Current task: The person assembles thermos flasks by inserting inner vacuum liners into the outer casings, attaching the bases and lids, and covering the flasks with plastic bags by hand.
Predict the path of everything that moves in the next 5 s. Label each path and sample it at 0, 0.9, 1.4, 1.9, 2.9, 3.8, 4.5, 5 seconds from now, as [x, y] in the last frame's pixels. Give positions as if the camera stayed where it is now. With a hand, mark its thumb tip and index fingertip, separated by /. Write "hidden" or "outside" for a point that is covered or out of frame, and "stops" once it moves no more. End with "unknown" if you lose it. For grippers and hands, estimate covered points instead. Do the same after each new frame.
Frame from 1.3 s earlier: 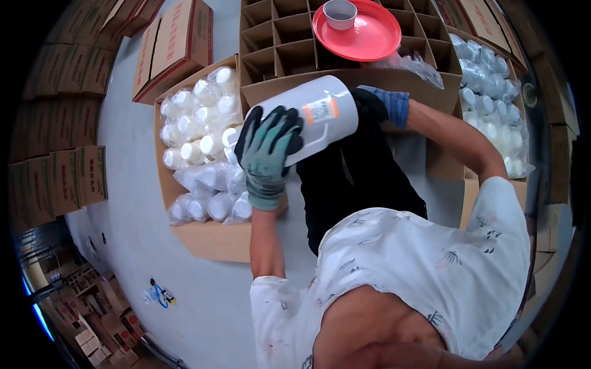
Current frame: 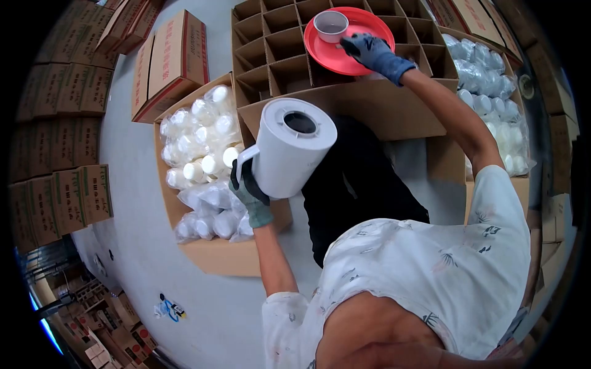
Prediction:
white thermos flask: [290, 149] [258, 94] [348, 206] [368, 201] [365, 204] [358, 213] [299, 234] [170, 230]
white cup lid: [331, 26] [327, 103] [364, 129] [343, 158] [348, 158] [343, 161] [255, 236] hidden
clear plastic bag: [408, 76] [408, 76] [408, 76] [402, 76] [331, 151] [349, 195] [290, 239] [168, 230]
left hand: [247, 163]/[247, 153] [299, 118]/[275, 103] [347, 172]/[353, 143] [287, 181]/[292, 164] [340, 228]/[323, 210] [331, 246]/[327, 231] [282, 250]/[284, 238] [181, 227]/[181, 226]
right hand: [345, 51]/[343, 45] [323, 125]/[324, 74] [339, 115]/[328, 101] [407, 96]/[406, 83] [397, 206]/[393, 196] [394, 226]/[389, 214] [342, 230]/[338, 226] [290, 192]/[273, 183]

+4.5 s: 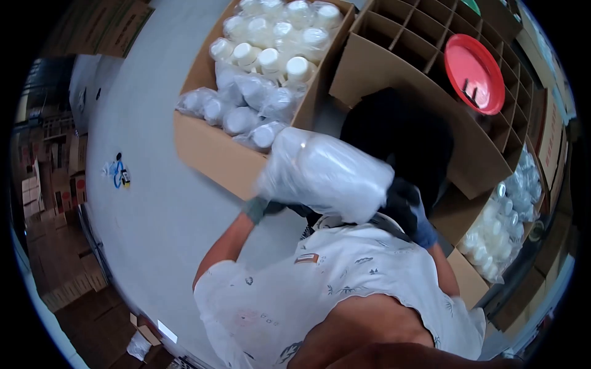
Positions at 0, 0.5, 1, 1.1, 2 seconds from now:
white thermos flask: [332, 177] [183, 90] [202, 88] stops
clear plastic bag: [321, 175] [180, 89] [202, 84] stops
red plastic plate: [474, 74] [474, 74] [474, 74] [475, 74] [509, 240]
left hand: [297, 180]/[304, 171] [196, 94]/[196, 93] [242, 74]/[235, 70] [273, 73]/[265, 62] [488, 116]/[486, 111]
right hand: [385, 202]/[382, 196] [366, 133]/[359, 113] [468, 119]/[480, 92] [469, 112]/[473, 91] [508, 165]/[515, 160]

